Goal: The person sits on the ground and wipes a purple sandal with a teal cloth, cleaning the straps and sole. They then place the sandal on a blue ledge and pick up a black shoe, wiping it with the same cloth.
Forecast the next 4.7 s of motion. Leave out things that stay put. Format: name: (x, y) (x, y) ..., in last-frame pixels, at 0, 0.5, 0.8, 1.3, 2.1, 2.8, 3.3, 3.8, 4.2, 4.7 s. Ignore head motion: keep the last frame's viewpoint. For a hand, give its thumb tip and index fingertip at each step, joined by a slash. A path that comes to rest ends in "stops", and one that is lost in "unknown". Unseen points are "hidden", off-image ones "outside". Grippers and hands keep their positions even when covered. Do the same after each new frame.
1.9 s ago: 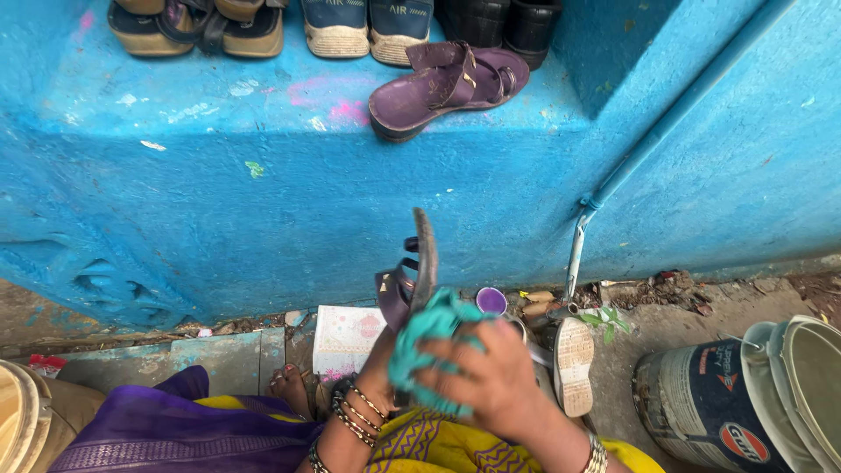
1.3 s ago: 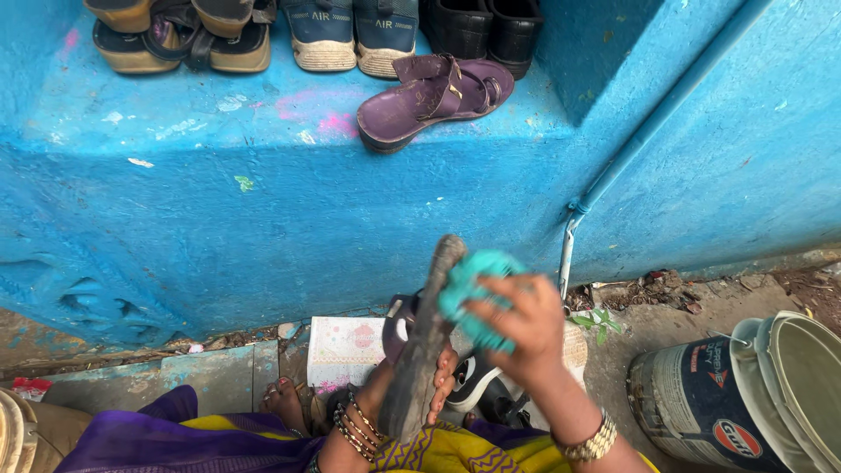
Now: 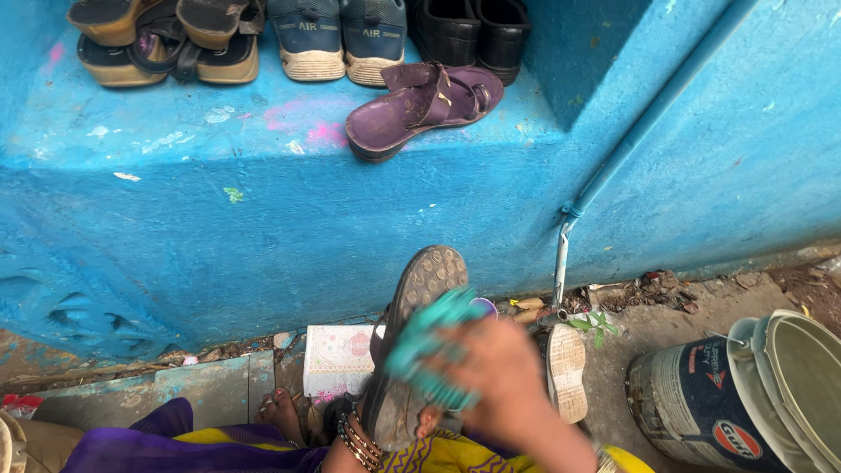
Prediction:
purple sandal: (410, 344) (411, 343) (412, 350) (408, 338) (399, 326) (397, 314) (354, 309) (336, 305) (335, 303) (342, 301)
teal cloth: (434, 344) (527, 271) (461, 291) (459, 294) (469, 288) (451, 330) (468, 334) (404, 374) (449, 331) (461, 314)
left hand: (384, 339)/(436, 372) (376, 337)/(422, 373) (380, 332)/(432, 376) (398, 334)/(428, 354) (399, 328)/(426, 327) (403, 324)/(410, 310) (378, 318)/(376, 292) (337, 308)/(366, 295) (329, 309)/(362, 288) (363, 311)/(347, 289)
right hand: (441, 379)/(425, 356) (519, 275)/(519, 249) (471, 316)/(460, 282) (459, 318)/(449, 292) (471, 333)/(442, 298) (449, 336)/(438, 306) (467, 347)/(452, 315) (409, 412)/(389, 399) (432, 370)/(424, 356) (468, 359)/(436, 329)

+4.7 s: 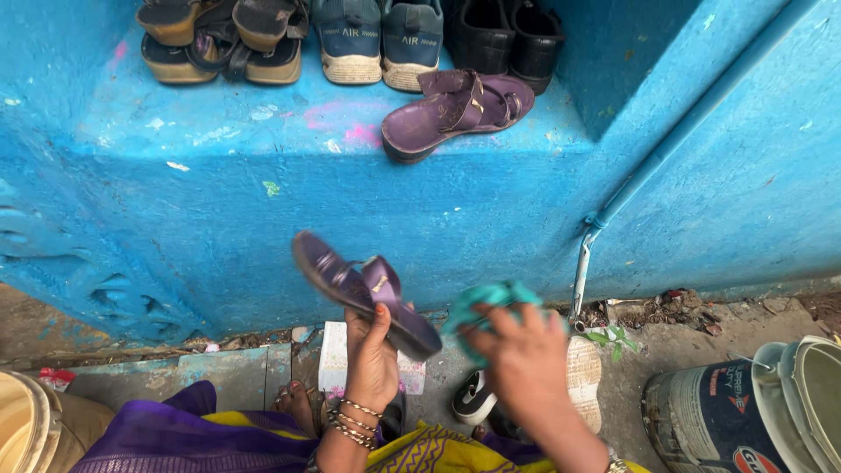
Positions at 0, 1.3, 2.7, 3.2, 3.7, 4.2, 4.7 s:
purple sandal: (367, 294) (455, 333) (438, 313) (470, 315) (446, 330) (458, 340) (458, 359)
teal cloth: (484, 314) (529, 274) (471, 299) (554, 271) (521, 277) (545, 268) (550, 270)
left hand: (387, 306)/(372, 283) (470, 384)/(420, 307) (432, 354)/(414, 290) (463, 363)/(422, 288) (416, 329)/(458, 338) (430, 340)/(463, 357) (443, 352)/(468, 363)
right hand: (489, 358)/(458, 327) (520, 304)/(502, 285) (475, 340)/(451, 321) (553, 287)/(542, 257) (517, 296)/(509, 267) (535, 304)/(513, 280) (520, 298)/(508, 281)

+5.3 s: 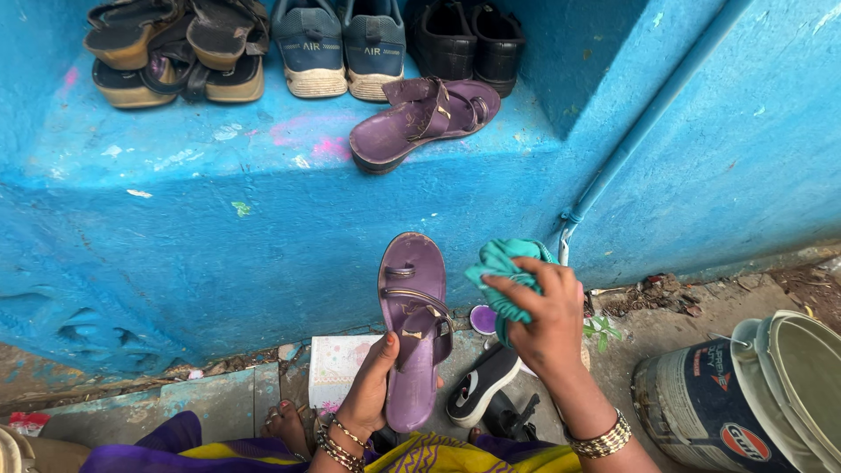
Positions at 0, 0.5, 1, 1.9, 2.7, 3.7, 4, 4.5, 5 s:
purple sandal: (414, 328) (413, 325) (396, 314) (379, 310) (412, 303) (410, 305) (414, 306) (439, 285) (458, 267)
teal cloth: (509, 277) (480, 302) (499, 290) (482, 358) (458, 372) (453, 379) (452, 374) (475, 355) (498, 336)
left hand: (386, 334)/(426, 337) (401, 337)/(428, 331) (397, 326)/(411, 315) (384, 327)/(397, 309) (405, 330)/(375, 309) (410, 334)/(403, 333) (400, 333)/(396, 336) (300, 315)/(298, 317) (269, 362)/(273, 364)
right hand: (510, 307)/(488, 280) (482, 322)/(469, 294) (499, 332)/(474, 303) (476, 366)/(463, 316) (445, 374)/(437, 336) (438, 385)/(431, 344) (439, 379)/(435, 339) (461, 355)/(457, 320) (485, 338)/(479, 303)

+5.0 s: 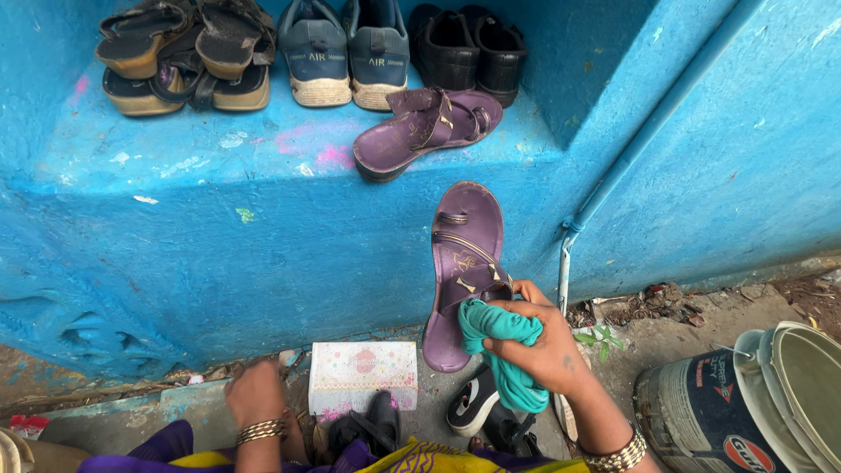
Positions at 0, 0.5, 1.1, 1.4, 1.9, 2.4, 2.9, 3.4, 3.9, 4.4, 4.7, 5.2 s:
purple sandal: (464, 276) (456, 290) (432, 309) (433, 307) (405, 307) (383, 299) (373, 309) (400, 306) (360, 310) (373, 308) (338, 307) (362, 317)
teal cloth: (503, 346) (506, 358) (485, 372) (488, 370) (455, 336) (430, 366) (470, 327) (461, 339) (457, 413) (427, 372) (444, 379) (488, 401)
left hand: (274, 367)/(278, 369) (384, 327)/(390, 311) (413, 339)/(429, 313) (433, 371)/(425, 306) (421, 342)/(401, 307) (387, 341)/(374, 303) (360, 335)/(392, 309) (393, 350)/(409, 311) (363, 339)/(380, 311) (373, 348)/(395, 326) (336, 340)/(354, 311) (383, 340)/(370, 302)
right hand: (490, 348)/(485, 312) (495, 362)/(482, 326) (474, 378)/(458, 340) (479, 377)/(463, 337) (452, 365)/(445, 315) (444, 393)/(410, 354) (477, 357)/(449, 313) (449, 378)/(420, 339) (456, 405)/(423, 372) (409, 410)/(413, 344) (460, 408)/(429, 364) (479, 391)/(476, 378)

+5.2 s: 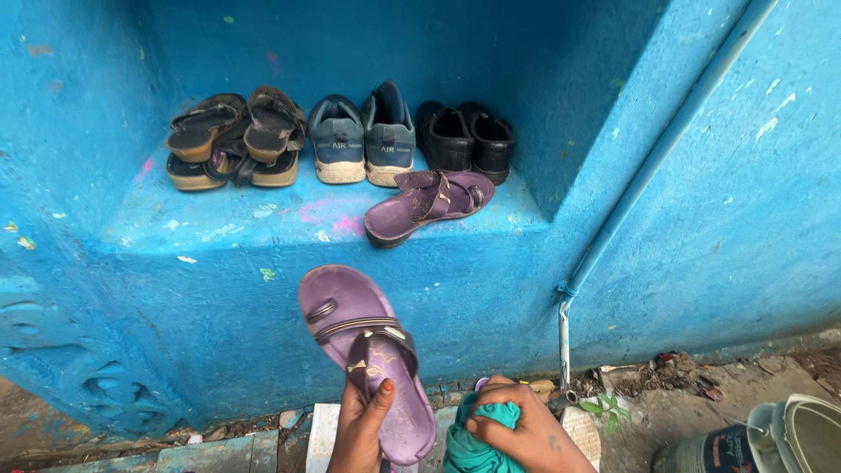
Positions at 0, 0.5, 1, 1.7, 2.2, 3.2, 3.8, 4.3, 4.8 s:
purple sandal: (369, 361) (463, 329) (521, 301) (505, 274) (488, 284) (216, 84) (239, 109) (216, 100) (217, 103)
purple sandal: (428, 205) (428, 205) (439, 208) (441, 235) (426, 262) (175, 89) (197, 120) (177, 118) (168, 113)
teal cloth: (480, 440) (495, 423) (507, 408) (504, 380) (505, 406) (324, 182) (330, 183) (303, 210) (322, 208)
left hand: (387, 382)/(377, 348) (460, 343)/(463, 315) (419, 249)/(391, 194) (438, 280)/(437, 270) (443, 339)/(422, 297) (205, 120)/(220, 131) (229, 122)/(224, 154) (236, 167)/(224, 143) (228, 168)/(223, 143)
right hand: (470, 429)/(469, 419) (479, 406)/(477, 387) (503, 360)/(493, 363) (493, 332)/(488, 333) (485, 362)/(484, 355) (279, 129)/(293, 160) (284, 146)/(317, 161) (265, 175)/(277, 134) (284, 177)/(280, 138)

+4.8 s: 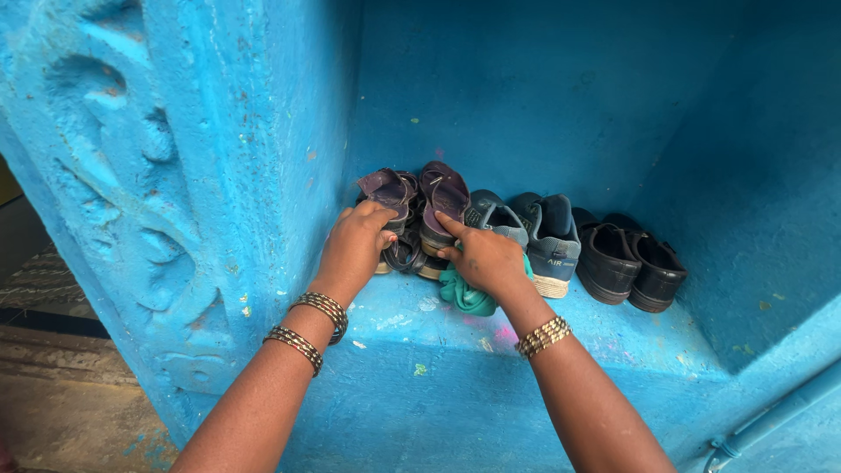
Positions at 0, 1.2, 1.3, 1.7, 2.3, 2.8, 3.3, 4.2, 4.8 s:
purple sandal: (444, 201) (466, 199) (466, 199) hidden hidden hidden hidden hidden hidden
purple sandal: (386, 197) (410, 193) (410, 193) hidden hidden hidden hidden hidden hidden
teal cloth: (469, 290) outside outside (558, 432) (738, 472) outside outside outside outside
black strap shoe: outside outside outside outside outside outside outside (558, 467) outside
left hand: (395, 238)/(395, 213) outside/(542, 426) (568, 472)/(531, 418) (503, 380)/(533, 374) outside outside outside outside outside
right hand: (439, 253)/(441, 213) (572, 439)/(544, 421) (573, 447)/(543, 418) (556, 427)/(561, 382) outside/(771, 444) outside outside outside outside

